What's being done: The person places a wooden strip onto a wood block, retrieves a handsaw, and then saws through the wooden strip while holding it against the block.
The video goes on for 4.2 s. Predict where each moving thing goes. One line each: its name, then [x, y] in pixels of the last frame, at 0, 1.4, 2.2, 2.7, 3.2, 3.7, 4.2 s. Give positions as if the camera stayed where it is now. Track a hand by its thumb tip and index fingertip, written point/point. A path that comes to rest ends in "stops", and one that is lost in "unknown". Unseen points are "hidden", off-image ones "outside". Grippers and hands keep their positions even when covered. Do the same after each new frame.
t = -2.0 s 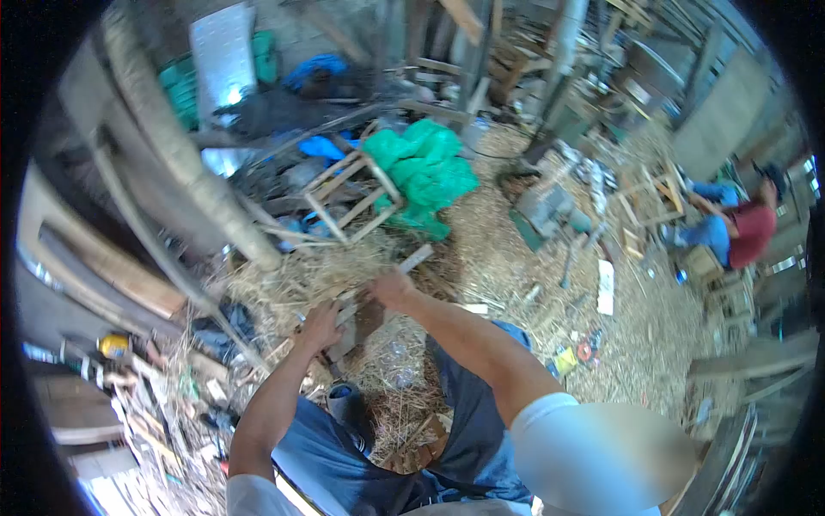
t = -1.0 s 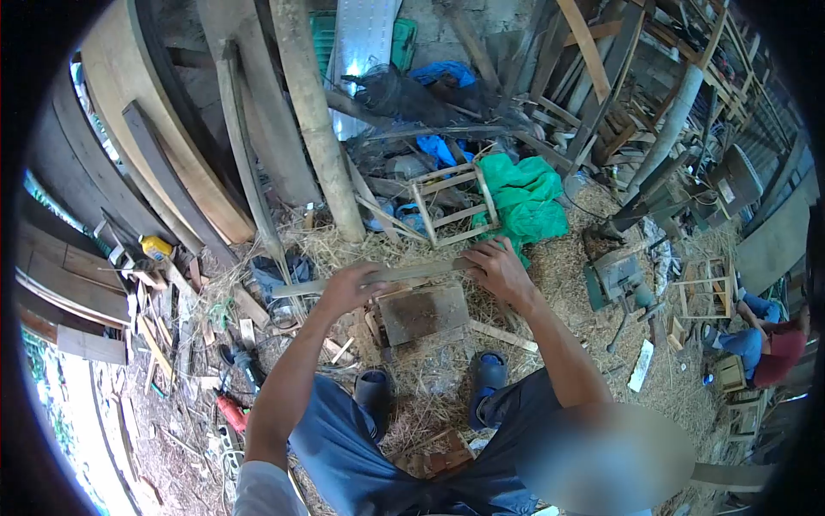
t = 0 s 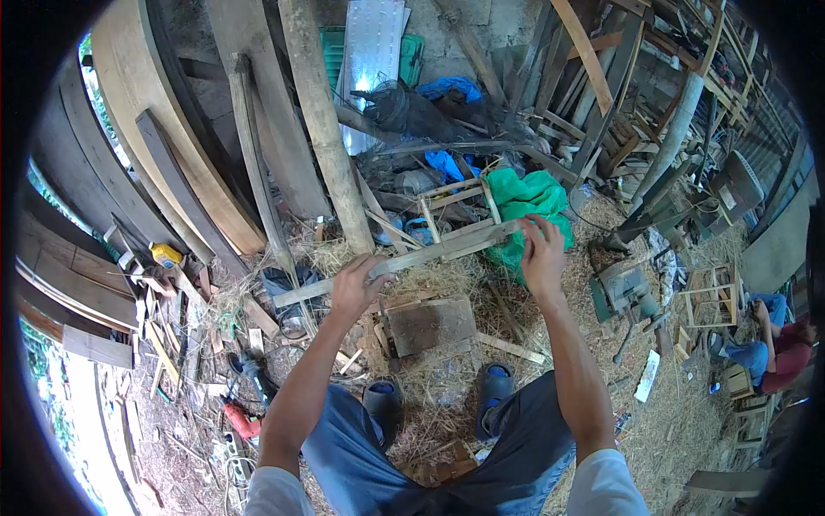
long thin wooden strip: [402, 262] [401, 261] [414, 294] [434, 319] [432, 323] [439, 311] [440, 322]
left hand: [391, 278]/[382, 260] [390, 273]/[383, 257] [406, 305]/[400, 290] [426, 328]/[427, 313] [415, 331]/[424, 312] [422, 318]/[427, 306] [427, 326]/[433, 312]
right hand: [525, 237]/[522, 220] [518, 243]/[520, 221] [517, 277]/[519, 260] [477, 322]/[466, 303] [478, 322]/[463, 303] [489, 310]/[480, 295] [489, 317]/[479, 303]

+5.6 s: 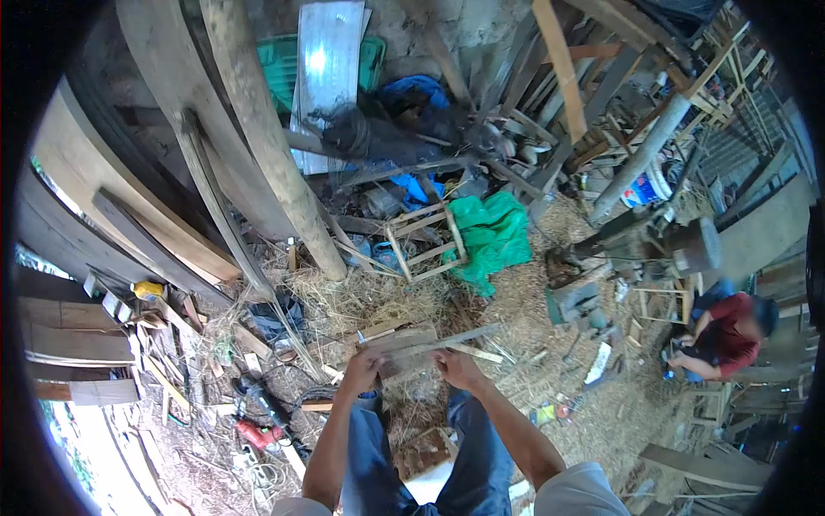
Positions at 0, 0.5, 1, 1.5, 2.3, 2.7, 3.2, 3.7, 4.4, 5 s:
handsaw with dark handle: hidden [600, 378] [600, 378] [600, 378] [600, 378] [600, 381] [622, 426] [597, 483] [455, 436] [388, 350]
left hand: [381, 359]/[381, 350] [278, 477]/[283, 473] outside outside/[510, 515] [612, 409]/[610, 406] [589, 392]/[590, 383] [623, 429]/[616, 429] outside [507, 471]/[487, 455] [396, 358]/[393, 360]
right hand: [439, 362]/[438, 351] [554, 460]/[552, 459] [627, 442]/[621, 442] [644, 427]/[643, 426] [640, 394]/[639, 386] [616, 376]/[613, 368] [647, 424]/[646, 404] [642, 476]/[636, 457] [535, 473]/[512, 430] [425, 416]/[435, 396]

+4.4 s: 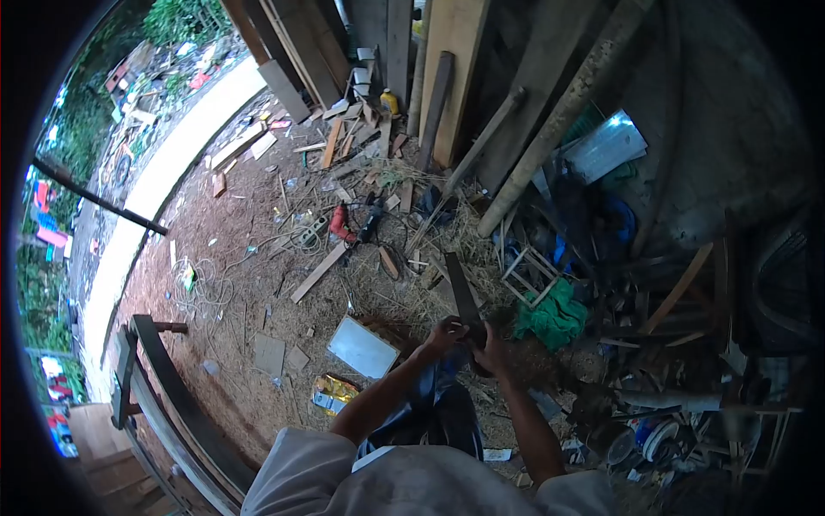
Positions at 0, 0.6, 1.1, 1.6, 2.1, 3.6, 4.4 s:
long thin wooden strip: [456, 276] [456, 276] [467, 299] [461, 303] [470, 301] [499, 276] [497, 284]
handsaw with dark handle: [465, 303] [477, 268] [495, 311] [528, 309] [533, 306] [545, 334] [530, 332]
left hand: [466, 325]/[464, 320] [480, 269]/[477, 270] [469, 284]/[474, 281] [463, 295]/[470, 294] [475, 291]/[480, 291] [494, 286]/[498, 282] [489, 287]/[494, 284]
right hand: [468, 340]/[483, 321] [461, 292]/[473, 294] [484, 318]/[482, 322] [515, 319]/[510, 324] [519, 315]/[516, 320] [525, 347]/[518, 348] [503, 341]/[501, 339]

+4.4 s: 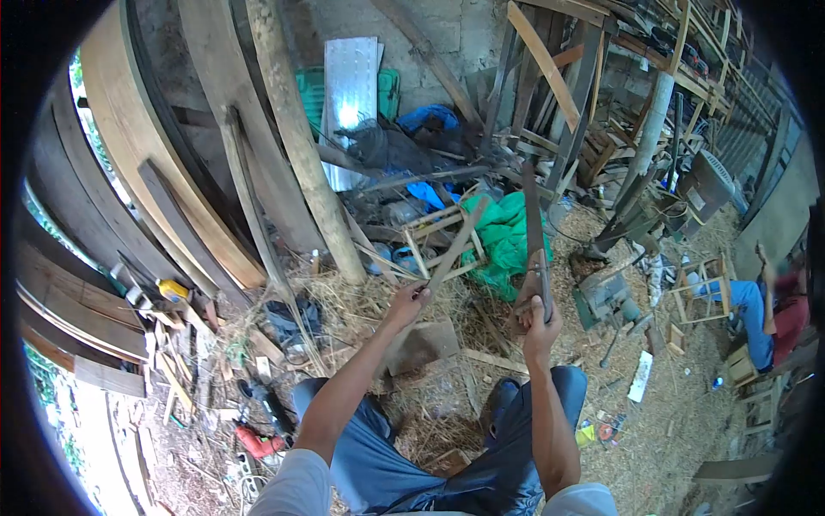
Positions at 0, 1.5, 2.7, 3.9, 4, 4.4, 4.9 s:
long thin wooden strip: [432, 284] [450, 325] stops
handsaw with dark handle: [535, 248] [457, 333] [458, 328] [456, 320] [460, 330] [461, 327] [462, 334]
left hand: [430, 291]/[428, 283] [437, 332]/[440, 316] [434, 326]/[441, 317] [439, 325]/[441, 318] [440, 325]/[440, 318] [448, 322]/[442, 319] [438, 326]/[443, 316]
right hand: [536, 297]/[530, 301] [457, 374]/[462, 380] [460, 362]/[468, 370] [458, 355]/[465, 364] [461, 361]/[468, 370] [463, 355]/[470, 367] [461, 368]/[468, 376]

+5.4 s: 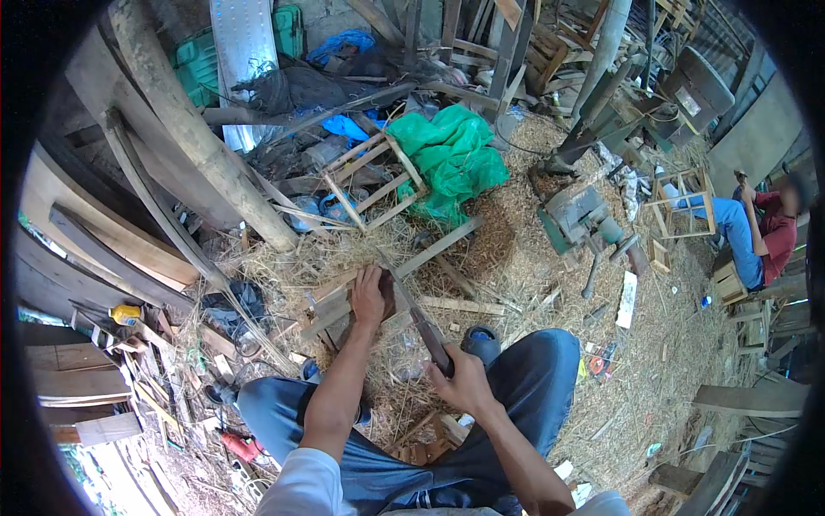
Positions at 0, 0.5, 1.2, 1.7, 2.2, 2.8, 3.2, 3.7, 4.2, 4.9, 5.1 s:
long thin wooden strip: [393, 275] [391, 280] [391, 275] [387, 285] [400, 260] [402, 276] [379, 234] [338, 241] [310, 292] [355, 297] [367, 295]
handsaw with dark handle: [418, 316] [424, 321] [436, 310] [416, 309] [429, 289] [435, 289] [442, 252] [450, 227] [402, 232] [459, 238] [428, 286]
left hand: [380, 284]/[378, 269] [387, 286]/[381, 271] [388, 289]/[381, 273] [370, 301]/[361, 285] [382, 279]/[377, 266] [387, 286]/[385, 270] [372, 259]/[366, 249] [373, 256]/[368, 252] [361, 292]/[352, 265] [387, 294]/[388, 285] [387, 295]/[389, 286]
right hand: [428, 361]/[443, 358] [433, 357]/[446, 364] [442, 340]/[453, 353] [429, 346]/[443, 359] [446, 339]/[455, 353] [453, 337]/[460, 349] [456, 329]/[458, 336] [434, 298]/[454, 288] [429, 292]/[437, 271] [462, 277]/[463, 293] [440, 318]/[448, 330]

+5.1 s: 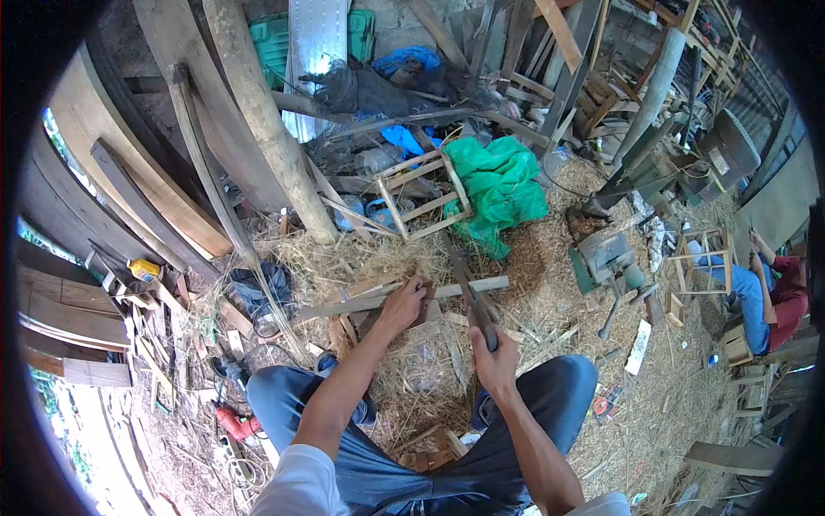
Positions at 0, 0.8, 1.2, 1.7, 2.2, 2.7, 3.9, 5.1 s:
long thin wooden strip: [404, 298] [414, 294] [416, 295] [420, 293] stops
handsaw with dark handle: [470, 297] [445, 299] [435, 295] [445, 304] [450, 325] [445, 310] [452, 323] [457, 324]
left hand: [423, 302]/[427, 294] [414, 272]/[409, 267] [410, 282]/[408, 271] [409, 282]/[407, 270] [411, 281]/[408, 271] stops
right hand: [477, 327]/[481, 341] [453, 337]/[458, 354] [439, 338]/[451, 350] [446, 337]/[453, 348] [449, 350]/[454, 364] [446, 337]/[451, 348] [453, 346]/[458, 343] [456, 351]/[460, 361]

